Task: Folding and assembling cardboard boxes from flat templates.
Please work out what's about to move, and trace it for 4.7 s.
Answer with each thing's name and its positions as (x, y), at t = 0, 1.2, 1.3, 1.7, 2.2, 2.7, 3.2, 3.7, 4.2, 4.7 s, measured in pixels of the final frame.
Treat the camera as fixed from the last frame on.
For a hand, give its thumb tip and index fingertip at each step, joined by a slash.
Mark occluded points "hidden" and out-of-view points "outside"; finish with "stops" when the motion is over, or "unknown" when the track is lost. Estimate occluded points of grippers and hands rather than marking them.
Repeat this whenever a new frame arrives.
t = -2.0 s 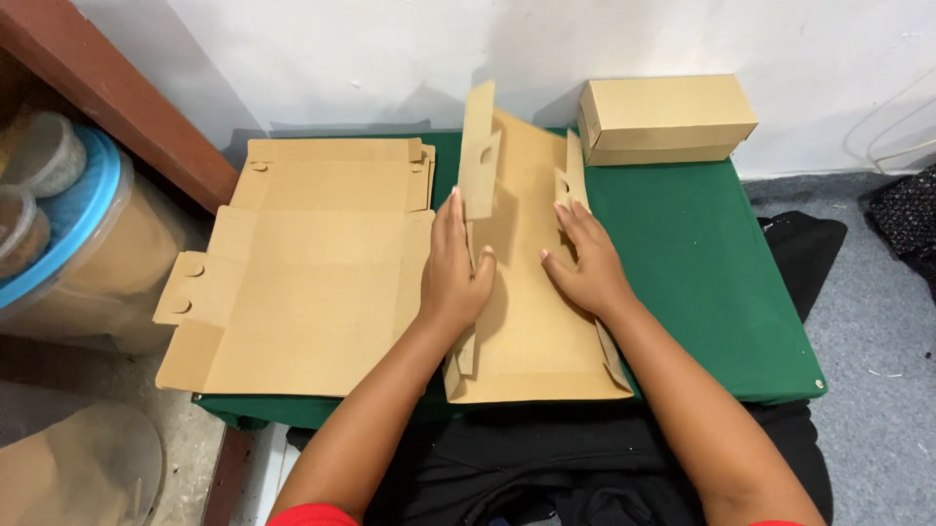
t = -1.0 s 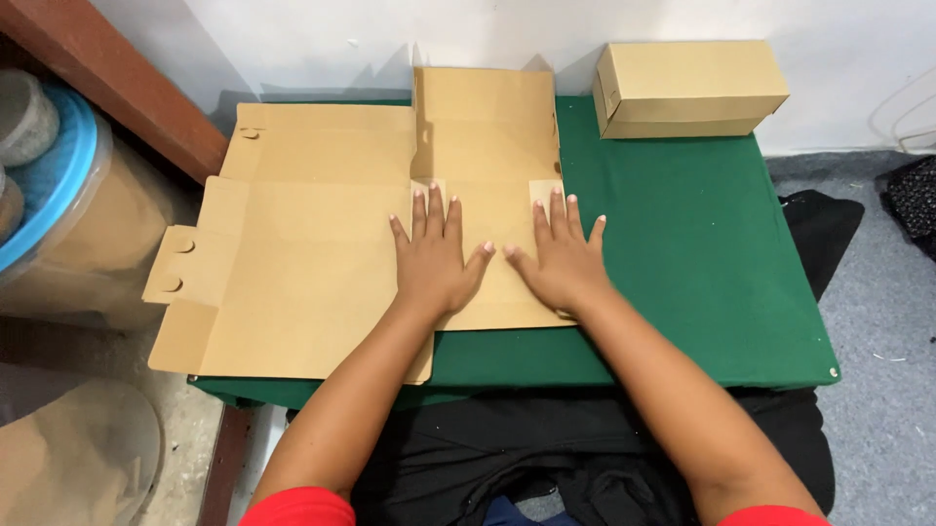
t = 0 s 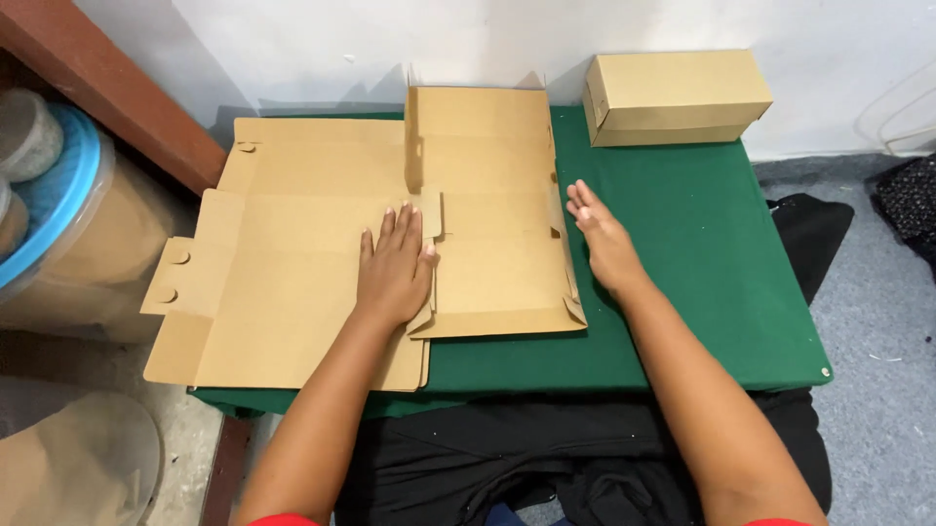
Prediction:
brown cardboard box template with folded flaps: (490, 213) (487, 220) (489, 223) (487, 248) (494, 256) (506, 268) (534, 240) (584, 207) (535, 199) (492, 228)
left hand: (429, 246)/(417, 214) (436, 208)/(414, 185) (435, 206)/(412, 177) (370, 194)/(380, 185) (468, 203)/(443, 172) (427, 194)/(379, 164) (442, 169)/(438, 151) (414, 217)/(430, 185) (373, 206)/(364, 167) (385, 170)/(348, 118)
right hand: (586, 214)/(581, 182) (549, 201)/(551, 174) (549, 197)/(554, 173) (624, 173)/(592, 180) (510, 205)/(530, 172) (540, 193)/(535, 162) (614, 166)/(612, 149) (709, 183)/(723, 175) (725, 203)/(708, 195) (676, 217)/(669, 207)

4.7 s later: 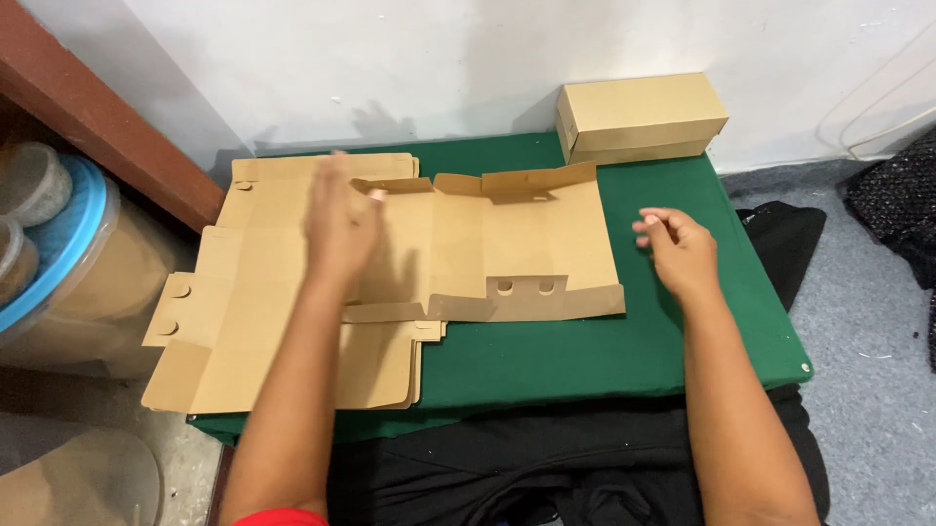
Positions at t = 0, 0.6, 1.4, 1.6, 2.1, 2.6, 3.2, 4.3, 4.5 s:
brown cardboard box template with folded flaps: (480, 244) (473, 254) (473, 251) (471, 251) (477, 246) (472, 259) (483, 265) stops
left hand: (379, 198)/(344, 154) (504, 279)/(491, 247) (454, 276)/(453, 249) (452, 264)/(449, 240) (445, 260)/(443, 235) (469, 221)/(457, 180) (465, 229)/(456, 220) (428, 233)/(411, 186) (456, 233)/(451, 190)
right hand: (650, 224)/(643, 215) (535, 266)/(538, 236) (500, 283)/(496, 252) (499, 285)/(495, 251) (463, 295)/(460, 256) (507, 227)/(513, 190) (529, 229)/(533, 225) (591, 233)/(593, 195) (604, 267)/(597, 258)

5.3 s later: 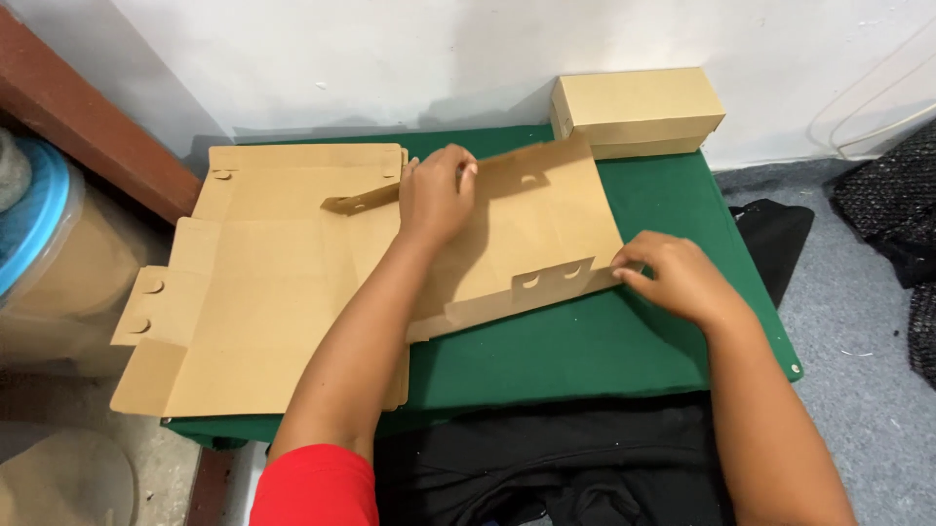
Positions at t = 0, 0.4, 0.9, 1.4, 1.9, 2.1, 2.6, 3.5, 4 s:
brown cardboard box template with folded flaps: (480, 245) (459, 252) (430, 253) (460, 165) (439, 181) (443, 184) (490, 193) (491, 213) (501, 211)
left hand: (472, 170)/(470, 171) (414, 139)/(412, 139) (375, 138)/(378, 138) (516, 121)/(514, 65) (468, 266)/(424, 199) (457, 262)/(425, 209) (444, 201)/(427, 192) (478, 267)/(455, 206) (523, 309)/(508, 256)
right hand: (624, 277)/(623, 273) (640, 220)/(636, 208) (595, 238)/(595, 232) (511, 287)/(525, 286) (567, 207)/(576, 182) (574, 197)/(590, 169) (641, 221)/(635, 214) (598, 219)/(592, 221) (621, 210)/(614, 206)

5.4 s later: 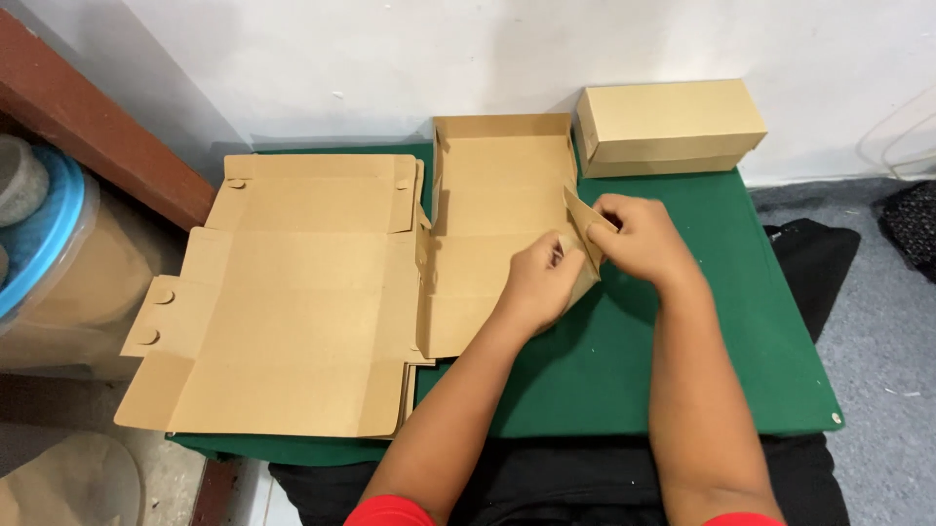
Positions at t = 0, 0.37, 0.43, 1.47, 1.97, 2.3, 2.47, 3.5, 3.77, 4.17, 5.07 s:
brown cardboard box template with folded flaps: (505, 234) (505, 232) (506, 230) (515, 161) (500, 162) (498, 166) (502, 171) (537, 181) (585, 255) (593, 259) (584, 235)
left hand: (575, 260)/(569, 270) (605, 276)/(587, 289) (615, 289)/(594, 299) (563, 231)/(559, 233) (551, 230)/(550, 233) (556, 234)/(552, 236) (558, 237)/(556, 237) (538, 141)/(491, 50) (612, 222)/(580, 134) (570, 160)/(486, 88) (496, 140)/(482, 161)
right hand: (598, 230)/(604, 239) (616, 220)/(607, 221) (620, 218)/(611, 221) (602, 210)/(609, 207) (577, 229)/(584, 228) (572, 232)/(579, 229) (578, 233)/(585, 228) (693, 236)/(660, 228) (700, 197)/(622, 168) (709, 190)/(628, 167) (629, 232)/(627, 207)

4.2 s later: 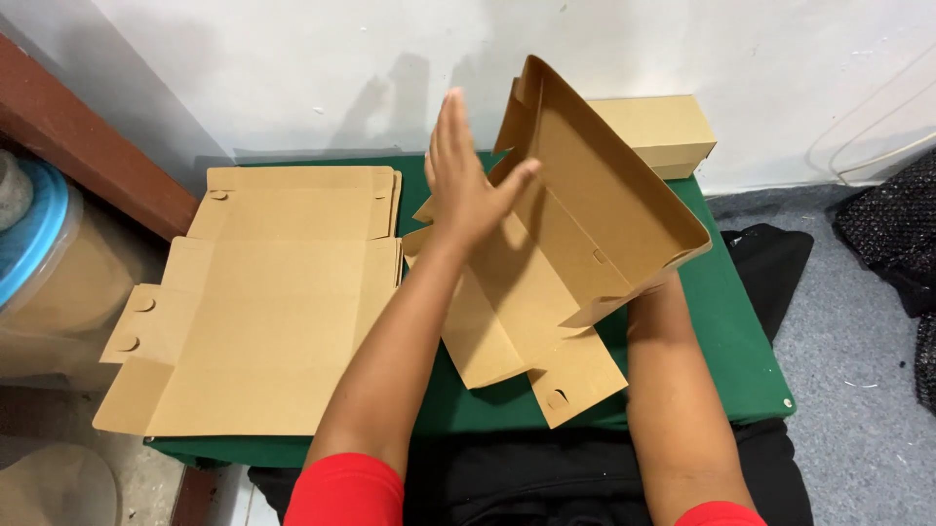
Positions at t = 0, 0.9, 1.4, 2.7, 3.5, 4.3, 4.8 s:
brown cardboard box template with folded flaps: (563, 256) (554, 233) (526, 257) (494, 206) stops
left hand: (538, 163)/(457, 97) (469, 145)/(456, 166) (506, 156)/(478, 95) (571, 290)/(537, 254) (541, 260)/(538, 264) (539, 258)/(536, 252) (539, 260)/(536, 251)
right hand: (664, 188)/(593, 169) (587, 224)/(583, 201) (589, 223)/(590, 202) (583, 228)/(599, 246) (577, 254)/(587, 263) (565, 254)/(565, 261) (561, 260)/(561, 263)

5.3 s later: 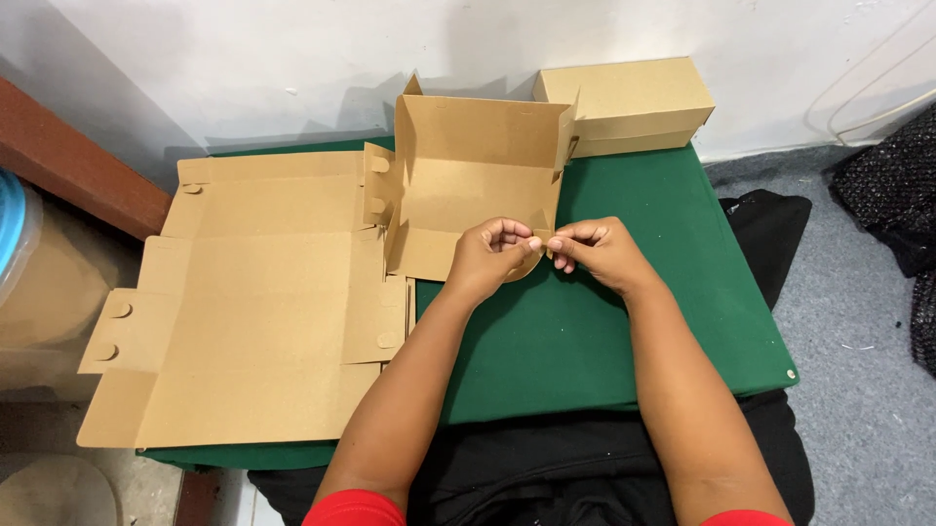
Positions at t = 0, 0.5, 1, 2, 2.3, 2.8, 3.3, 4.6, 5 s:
brown cardboard box template with folded flaps: (477, 186) (476, 186) (474, 185) (474, 179) (462, 172) (447, 145) (453, 121) stops
left hand: (532, 245)/(527, 237) (535, 240)/(525, 226) (534, 239)/(528, 220) (502, 177)/(503, 166) (538, 78)/(518, 89) (519, 76)/(507, 85) (547, 119)/(539, 116) (512, 181)/(514, 178) (504, 182)/(506, 178)
right hand: (550, 244)/(549, 246) (557, 234)/(558, 233) (556, 233)/(557, 232) (558, 192)/(564, 193) (544, 187)/(547, 189) (554, 177)/(562, 179) (544, 181)/(552, 176) (543, 185)/(546, 193) (542, 178)/(545, 195)

